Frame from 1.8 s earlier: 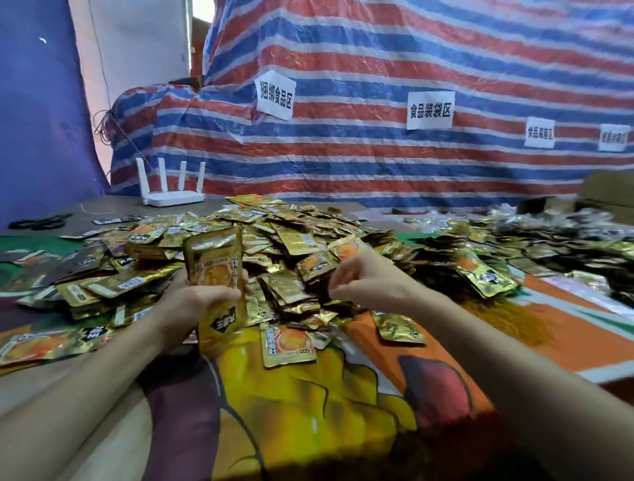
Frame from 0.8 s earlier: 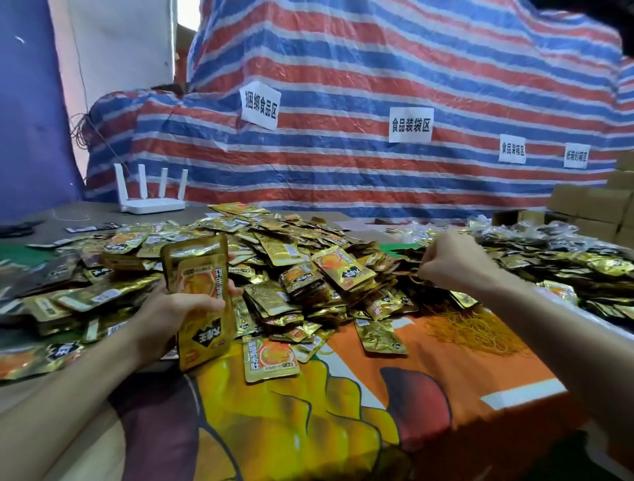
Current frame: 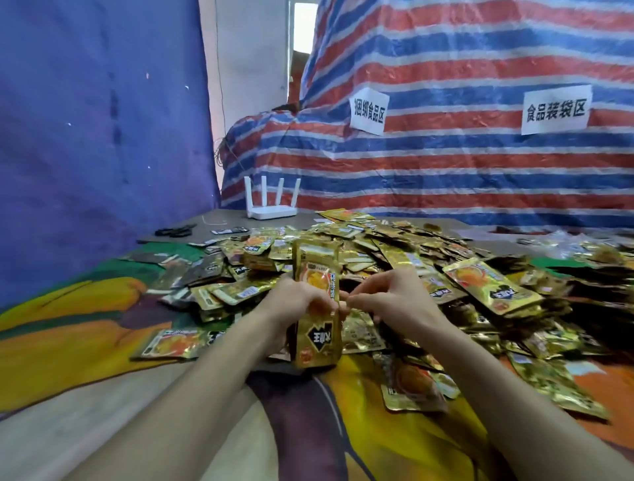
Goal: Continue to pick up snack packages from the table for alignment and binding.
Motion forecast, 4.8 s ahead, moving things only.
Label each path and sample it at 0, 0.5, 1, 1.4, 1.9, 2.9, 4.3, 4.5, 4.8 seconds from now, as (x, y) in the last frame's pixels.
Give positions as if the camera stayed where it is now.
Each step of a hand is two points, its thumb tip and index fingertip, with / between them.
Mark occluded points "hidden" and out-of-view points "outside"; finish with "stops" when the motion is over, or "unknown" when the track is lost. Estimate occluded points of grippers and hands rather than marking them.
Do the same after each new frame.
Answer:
stack of gold snack packets: (317, 303) (317, 301) (307, 292) (280, 262) (305, 273) (343, 288) hidden hidden hidden
thin yellow rubber band: (345, 300) (366, 290) (346, 287) hidden hidden hidden hidden hidden hidden
left hand: (334, 310)/(338, 304) (340, 301)/(363, 277) (325, 283)/(336, 274) (293, 246)/(306, 240) (317, 255)/(343, 249) (358, 273)/(360, 276) (303, 277)/(304, 249) (318, 279)/(323, 249) (311, 267)/(328, 251)
right hand: (344, 297)/(348, 304) (408, 265)/(410, 270) (356, 284)/(348, 262) (306, 288)/(317, 260) (327, 299)/(325, 270) (347, 292)/(353, 275) (356, 284)/(351, 258) (355, 288)/(359, 266) (369, 269)/(365, 268)

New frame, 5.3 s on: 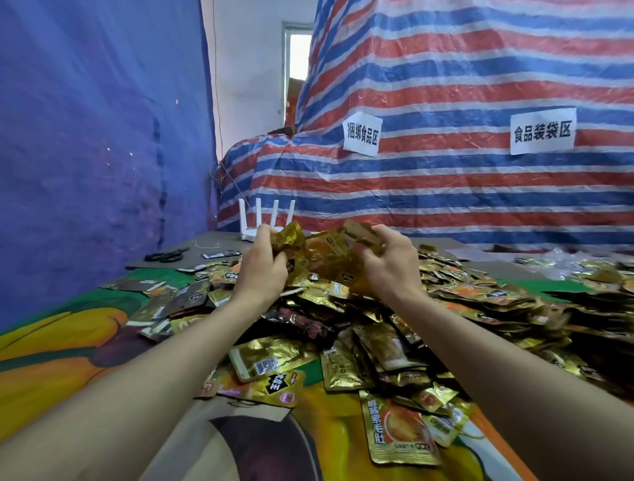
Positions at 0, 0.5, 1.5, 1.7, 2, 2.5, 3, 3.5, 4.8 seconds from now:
stack of gold snack packets: (327, 256) (314, 264) (304, 309) (311, 315) (308, 304) (313, 322) (319, 314) (317, 315) (289, 336)
left hand: (280, 250)/(282, 240) (260, 258)/(248, 252) (300, 311)/(299, 295) (303, 315)/(305, 313) (303, 332)/(281, 299) (304, 347)/(305, 305) (296, 303)/(297, 292) (290, 294)/(292, 297) (308, 318)/(313, 320)
right hand: (357, 242)/(355, 231) (374, 237)/(389, 232) (323, 272)/(312, 276) (304, 292)/(312, 287) (300, 307)/(309, 284) (301, 335)/(311, 292) (311, 318)/(324, 279) (307, 320)/(318, 279) (324, 313)/(326, 285)

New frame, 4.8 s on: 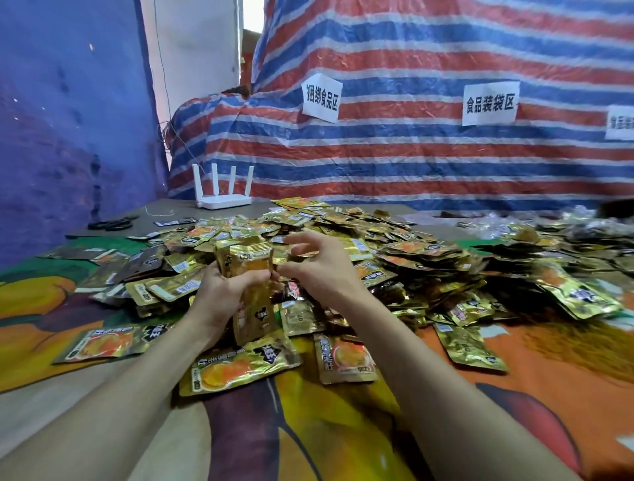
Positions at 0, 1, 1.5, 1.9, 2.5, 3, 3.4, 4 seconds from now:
stack of gold snack packets: (250, 290) (249, 293) (250, 301) (239, 286) (224, 263) (244, 256) (250, 254) (290, 253)
thin yellow rubber band: hidden (342, 260) (293, 272) hidden hidden hidden hidden hidden
left hand: (268, 273)/(272, 274) (257, 271)/(277, 259) (272, 291)/(277, 289) unknown
right hand: (282, 266)/(283, 242) (331, 254)/(333, 260) (293, 273)/(294, 279) unknown

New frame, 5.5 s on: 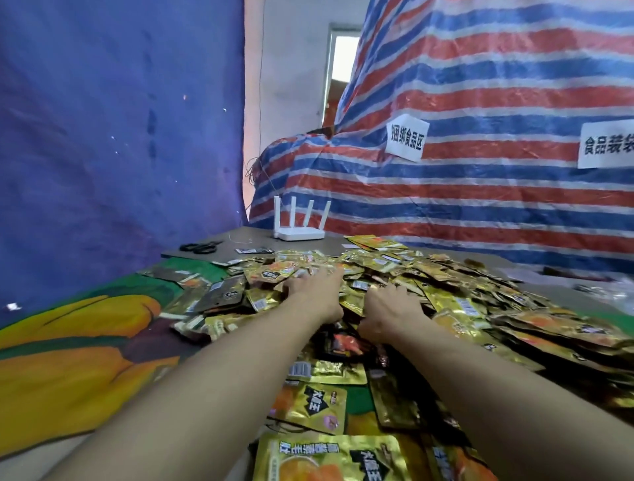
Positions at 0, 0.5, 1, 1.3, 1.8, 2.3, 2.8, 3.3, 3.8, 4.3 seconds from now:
stack of gold snack packets: hidden (348, 275) (350, 252) (352, 273) (369, 271) (385, 295) (376, 341) (376, 327) (371, 333) (388, 358)
left hand: (331, 313)/(336, 279) (319, 253)/(324, 255) (295, 244)/(305, 238) (278, 258)/(271, 247) (298, 262)/(297, 222) (348, 280)/(355, 246) (398, 363)/(357, 319) (383, 361)/(356, 311) (375, 354)/(369, 306) (402, 379)/(394, 323)
right hand: (368, 320)/(373, 312) (385, 277)/(389, 289) (404, 250)/(399, 262) (427, 260)/(416, 266) (469, 265)/(458, 261) (422, 258)/(413, 268) (411, 271)/(403, 285) (425, 265)/(410, 267) (412, 275)/(399, 279) (444, 286)/(380, 313)

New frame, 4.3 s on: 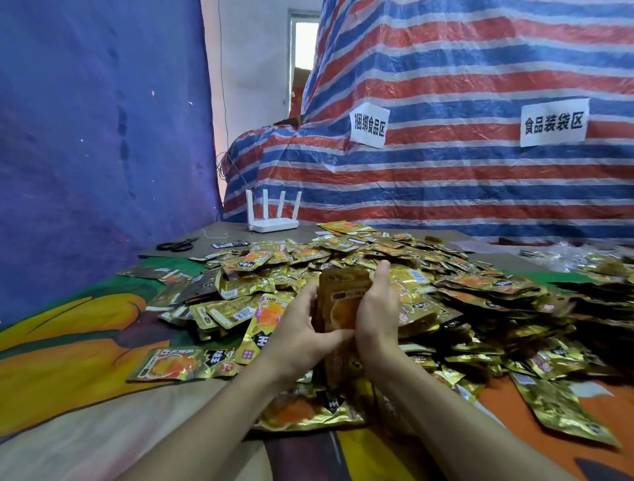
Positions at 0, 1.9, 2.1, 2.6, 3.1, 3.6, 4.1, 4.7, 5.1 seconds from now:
stack of gold snack packets: (343, 319) (326, 315) (322, 312) (298, 297) (293, 306) (297, 321) (292, 320) (286, 315) (262, 285)
thin yellow rubber band: hidden outside (474, 310) (329, 289) (336, 301) (336, 297) (334, 300) (344, 280) hidden
left hand: (354, 334)/(346, 292) (354, 334)/(350, 311) (347, 334)/(356, 305) (318, 312)/(316, 317) (315, 314)/(335, 293) (314, 327)/(341, 308) (309, 322)/(339, 307) (305, 313)/(328, 295) (290, 286)/(295, 283)
right hand: (384, 259)/(336, 285) outside (466, 308)/(461, 311) (328, 287)/(332, 287) (335, 305)/(343, 304) (335, 297)/(334, 296) (333, 306)/(333, 307) (345, 273)/(340, 239) (298, 314)/(313, 268)

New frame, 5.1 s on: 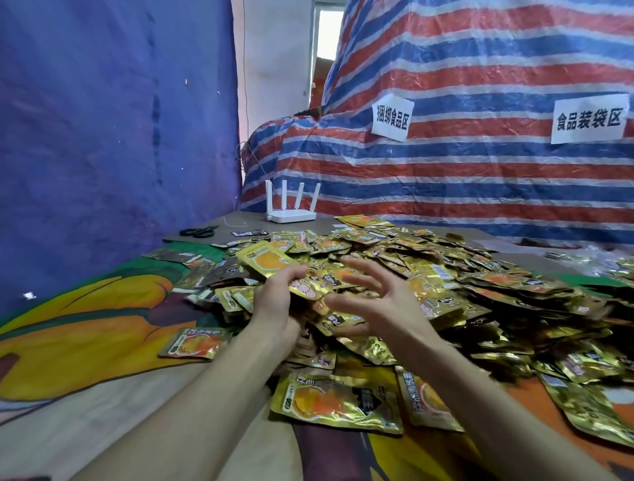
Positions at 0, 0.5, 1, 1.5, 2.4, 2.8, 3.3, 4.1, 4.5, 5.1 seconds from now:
stack of gold snack packets: (287, 272) (313, 274) (318, 277) (412, 240) hidden hidden hidden hidden hidden hidden
stack of gold snack packets: hidden hidden hidden hidden hidden hidden (347, 277) (367, 268) (335, 282) (329, 289)
small bunch of snack packets: hidden hidden hidden hidden hidden hidden (284, 302) (291, 237) hidden hidden
left hand: (315, 273)/(319, 271) (336, 265)/(353, 267) (338, 269)/(357, 263) (304, 253)/(324, 263) (322, 337)/(310, 313) (321, 385)/(334, 352) (333, 331)/(267, 289) (297, 272)/(286, 270) (348, 305)/(332, 265) (352, 298)/(306, 228)
right hand: (326, 301)/(339, 256) (313, 318)/(332, 253) (313, 323)/(334, 268) (393, 266)/(417, 251) (337, 355)/(338, 310) (341, 316)/(343, 309) (358, 278)/(354, 277) (378, 255)/(372, 250) (346, 270)/(331, 260) (345, 276)/(322, 284)

